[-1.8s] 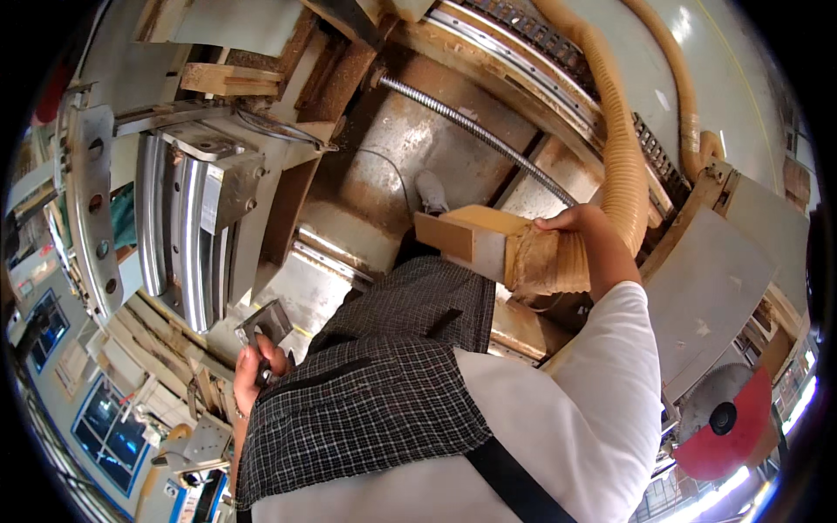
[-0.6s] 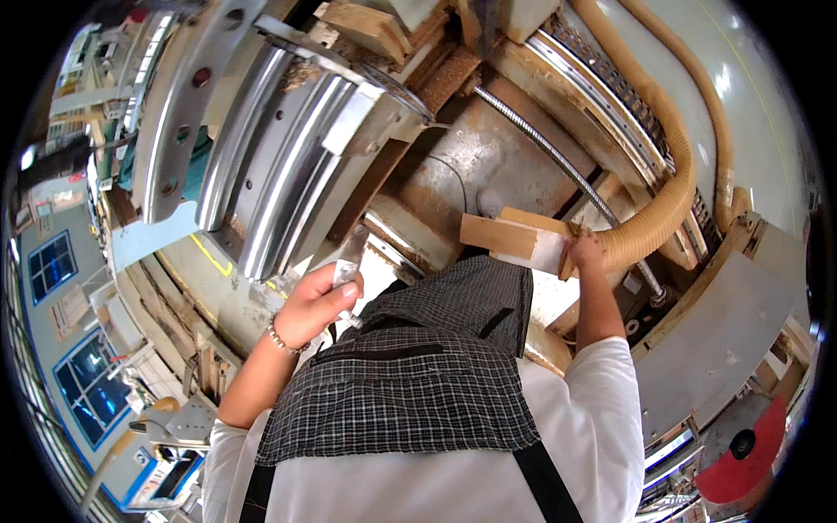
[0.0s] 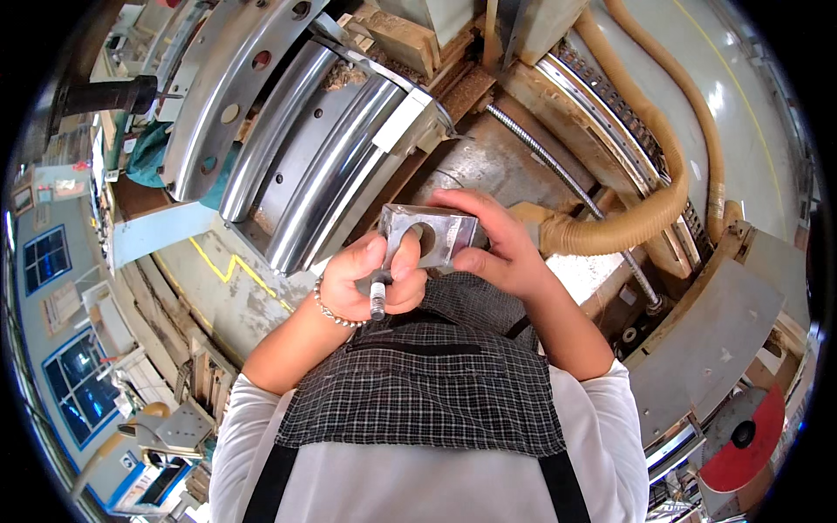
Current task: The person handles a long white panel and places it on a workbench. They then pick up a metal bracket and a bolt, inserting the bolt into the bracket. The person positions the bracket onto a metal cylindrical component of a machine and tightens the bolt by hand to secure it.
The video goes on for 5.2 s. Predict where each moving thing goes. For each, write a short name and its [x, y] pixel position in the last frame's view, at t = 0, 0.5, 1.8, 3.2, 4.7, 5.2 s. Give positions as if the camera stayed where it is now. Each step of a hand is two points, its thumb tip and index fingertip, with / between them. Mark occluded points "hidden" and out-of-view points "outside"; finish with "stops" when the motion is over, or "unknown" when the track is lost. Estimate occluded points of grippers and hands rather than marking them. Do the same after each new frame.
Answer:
rectangular metal bracket with round hole: [429, 237] [451, 214] [475, 86] [389, 71] [387, 78] [388, 78]
steel bolt with washer: [378, 295] [388, 268] [410, 170] hidden [349, 75] [360, 81]
left hand: [370, 239]/[394, 276] [377, 194]/[403, 246] [398, 122]/[420, 168] [377, 68]/[388, 49] [374, 82]/[369, 53] [387, 90]/[369, 57]
right hand: [454, 261]/[443, 191] [471, 263]/[485, 174] [489, 90]/[466, 91] [410, 88]/[392, 75] [412, 89]/[393, 79] [414, 90]/[398, 80]

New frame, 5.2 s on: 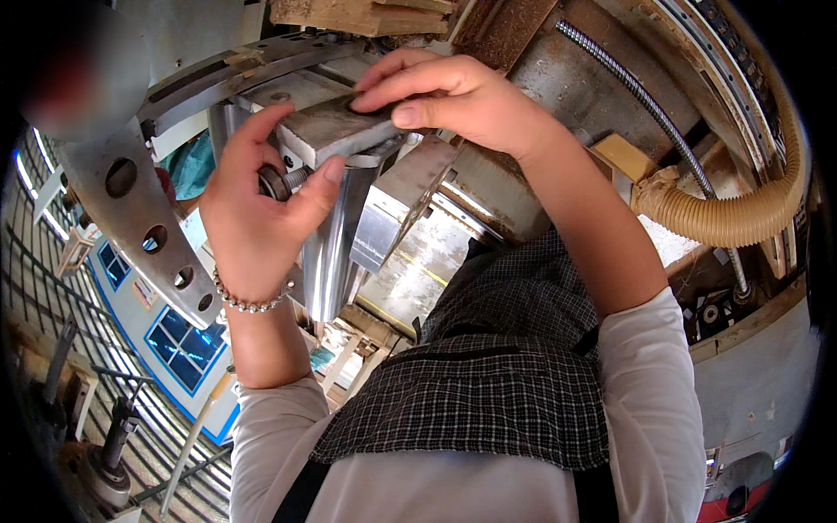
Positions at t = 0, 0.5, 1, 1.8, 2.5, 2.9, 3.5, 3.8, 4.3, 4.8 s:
rectangular metal bracket with round hole: [335, 127] [332, 130] [335, 133] [338, 136] [331, 146] [327, 155] [328, 148] [329, 146] [334, 134] [333, 102]
steel bolt with washer: [282, 180] [288, 184] [289, 184] [278, 195] [273, 215] [284, 212] [280, 203] [279, 201] [288, 197] [297, 212]
left hand: [338, 163]/[282, 109] [343, 173]/[282, 115] [354, 172]/[290, 118] [340, 194]/[274, 142] [339, 196]/[261, 155] [350, 192]/[265, 152] [347, 188]/[274, 139] [345, 186]/[279, 139] [352, 177]/[286, 132] [327, 198]/[288, 145]
right hand: [394, 124]/[360, 110] [393, 128]/[357, 108] [388, 129]/[358, 61] [392, 139]/[360, 58] [382, 150]/[358, 53] [387, 149]/[353, 65] [406, 122]/[370, 113] [411, 122]/[369, 113] [397, 148]/[376, 104] [341, 137]/[369, 97]

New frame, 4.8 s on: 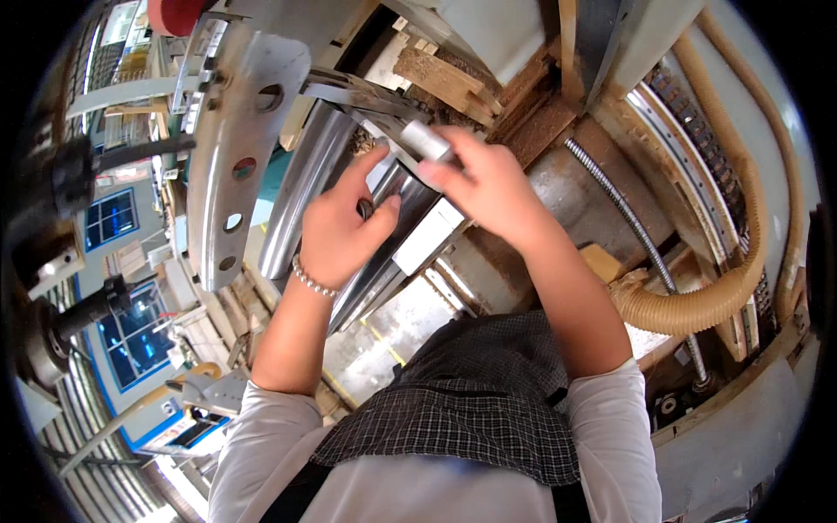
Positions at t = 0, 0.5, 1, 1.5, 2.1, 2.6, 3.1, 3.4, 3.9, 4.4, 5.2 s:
rectangular metal bracket with round hole: [424, 141] [496, 174] [431, 381] [397, 325] [412, 295] [423, 291] [454, 318] [454, 337] [416, 394] [492, 153] [420, 140]
steel bolt with washer: [365, 208] [343, 318] [362, 336] [386, 357] [387, 384] [404, 384] [397, 382] [393, 381] [385, 379] [341, 245] [390, 179]
left hand: [394, 205]/[378, 158] [365, 319]/[363, 296] [369, 360]/[396, 338] [364, 306]/[412, 326] [383, 348]/[412, 351] [407, 355]/[428, 346] [410, 324]/[424, 311] [406, 339]/[425, 319] [359, 366]/[417, 330] [322, 205]/[348, 210] [397, 151]/[392, 141]
right hand: [426, 164]/[442, 149] [569, 171]/[493, 143] [385, 347]/[413, 352] [409, 401]/[397, 304] [442, 343]/[417, 235] [464, 288]/[405, 245] [455, 275]/[434, 291] [491, 295]/[435, 297] [414, 403]/[380, 401] [498, 162]/[480, 132] [431, 169]/[417, 129]

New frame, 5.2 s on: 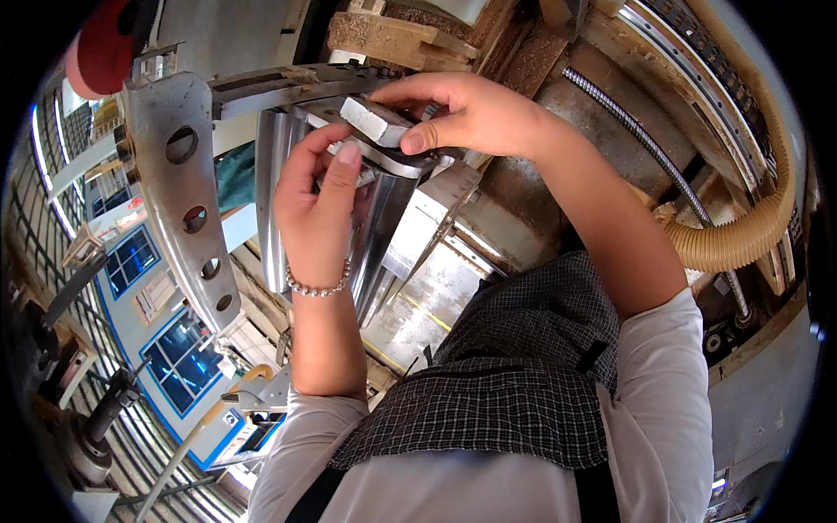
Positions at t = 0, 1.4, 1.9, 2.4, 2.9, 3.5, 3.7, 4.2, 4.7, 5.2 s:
rectangular metal bracket with round hole: [379, 120] [381, 136] [375, 141] [376, 149] [378, 149] [381, 149] [377, 144] [404, 100] [428, 82] [431, 80]
steel bolt with washer: [353, 179] [337, 176] [329, 183] [339, 189] [338, 191] [343, 189] [331, 206] [375, 349] [383, 379] [375, 384]
left hand: [349, 146]/[344, 133] [399, 166]/[346, 126] [385, 156]/[332, 126] [400, 172]/[337, 133] [394, 174]/[340, 133] [406, 183]/[348, 131] [381, 202]/[329, 148] [375, 340]/[376, 311] [365, 362]/[390, 355] [352, 366]/[378, 365]
right hand: [399, 152]/[374, 106] [439, 142]/[404, 127] [433, 140]/[399, 125] [434, 148]/[400, 135] [442, 145]/[409, 122] [453, 153]/[397, 126] [461, 149]/[390, 122] [462, 131]/[410, 106] [468, 116]/[431, 96] [476, 125]/[432, 99]

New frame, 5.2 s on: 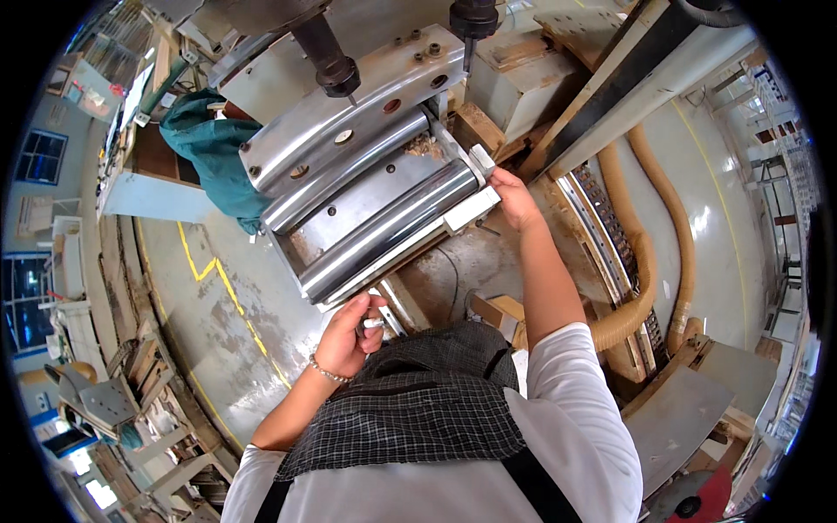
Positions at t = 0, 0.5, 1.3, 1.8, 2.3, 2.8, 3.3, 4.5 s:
rectangular metal bracket with round hole: [483, 160] [485, 160] [482, 159] [480, 156] [491, 154] [418, 149] [393, 178] [445, 170]
steel bolt with washer: [370, 324] [362, 318] [386, 268] [369, 301] [350, 309] [346, 311] [330, 321] [492, 235]
left hand: [361, 296]/[381, 306] [350, 293]/[369, 304] [371, 265]/[393, 249] [360, 299]/[376, 289] [342, 306]/[358, 296] [342, 311]/[351, 298] [328, 322]/[334, 310] [494, 258]/[487, 227]
right hand: [489, 191]/[475, 168] [491, 193]/[480, 167] [493, 175]/[487, 166] [489, 159]/[483, 163] [503, 155]/[497, 165] [429, 156]/[442, 143] [395, 190]/[407, 168] [504, 240]/[504, 219]

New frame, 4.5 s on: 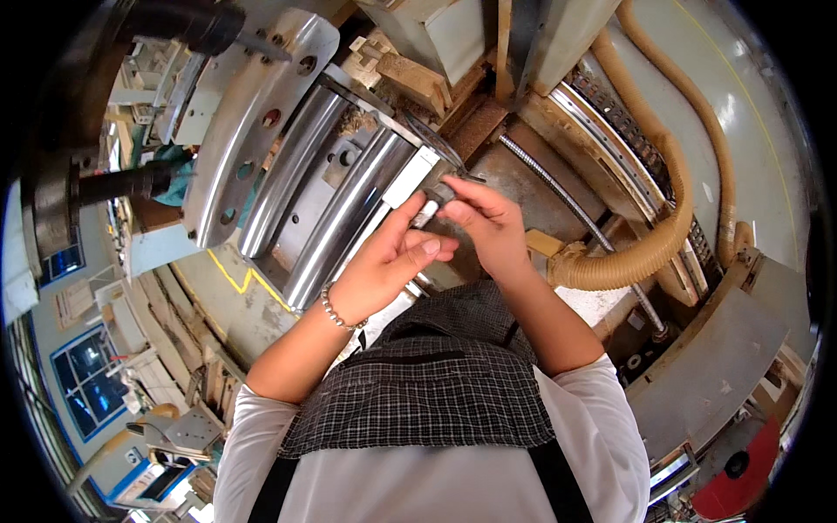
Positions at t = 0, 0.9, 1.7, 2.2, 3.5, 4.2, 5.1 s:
rectangular metal bracket with round hole: [343, 161] [347, 156] [416, 131] [464, 124] [425, 95] [437, 97] [423, 97]
steel bolt with washer: [430, 209] [481, 174] [471, 130] [454, 153] [411, 130] [424, 134] [428, 116]
left hand: [427, 243]/[425, 200] [337, 180]/[329, 151] [391, 157]/[399, 116] [467, 131]/[446, 109] [396, 188]/[357, 159] [395, 191]/[369, 148] [399, 192]/[366, 150]
right hand: [449, 209]/[445, 182] [499, 171]/[484, 163] [487, 138]/[482, 122] [462, 148]/[451, 133] [419, 137]/[420, 110] [432, 140]/[431, 117] [423, 134]/[418, 113]

